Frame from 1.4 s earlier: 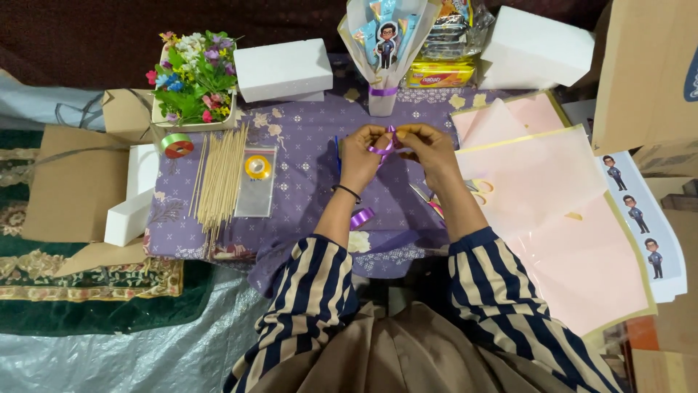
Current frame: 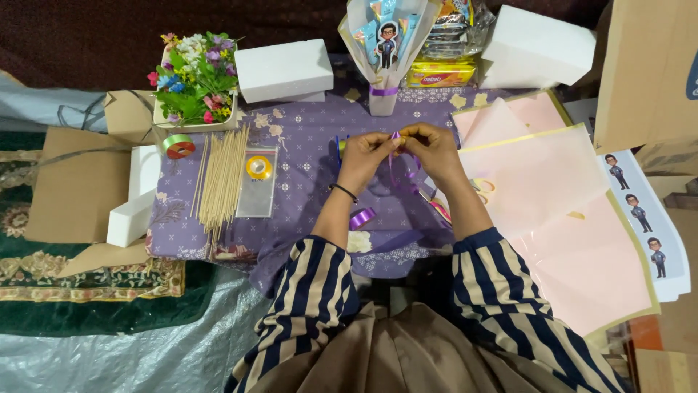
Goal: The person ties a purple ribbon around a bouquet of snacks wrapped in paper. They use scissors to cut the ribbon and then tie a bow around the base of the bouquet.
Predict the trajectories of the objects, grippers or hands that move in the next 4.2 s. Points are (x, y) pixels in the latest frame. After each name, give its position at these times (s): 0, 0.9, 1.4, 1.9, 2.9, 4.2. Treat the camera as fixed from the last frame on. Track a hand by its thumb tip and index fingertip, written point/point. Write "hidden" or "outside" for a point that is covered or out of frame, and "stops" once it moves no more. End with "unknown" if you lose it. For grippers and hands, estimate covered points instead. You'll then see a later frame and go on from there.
purple ribbon strip: (395, 146) (386, 136) (376, 140) (375, 136) (382, 134) (391, 130)
left hand: (397, 142)/(397, 139) (383, 127)/(383, 128) (376, 123)/(376, 124) (378, 123)/(375, 124) (376, 125)/(378, 128) (390, 130)/(391, 127)
right hand: (398, 141)/(395, 135) (408, 134)/(407, 131) (412, 128)/(406, 138) (382, 147)/(380, 145) (391, 141)/(394, 143) (400, 142)/(392, 127)

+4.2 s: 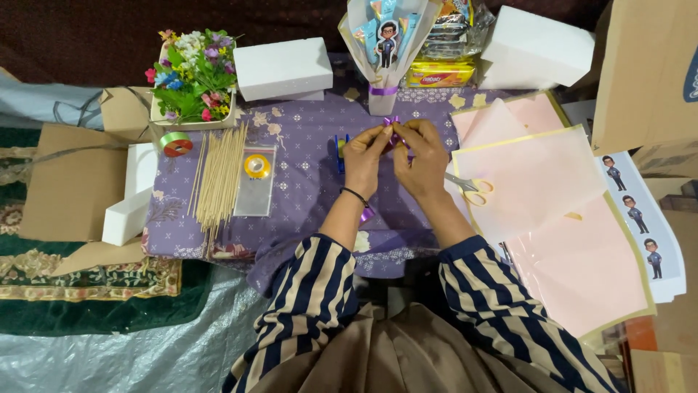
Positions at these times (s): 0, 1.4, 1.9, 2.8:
purple ribbon strip: (392, 130) (394, 135) (395, 138) (398, 146)
left hand: (390, 129)/(391, 127) (397, 132)/(398, 130) (395, 134)/(395, 131) (397, 146)/(396, 141)
right hand: (401, 142)/(393, 126) (402, 131)/(401, 128) (405, 131)/(407, 115) (410, 136)/(408, 126)

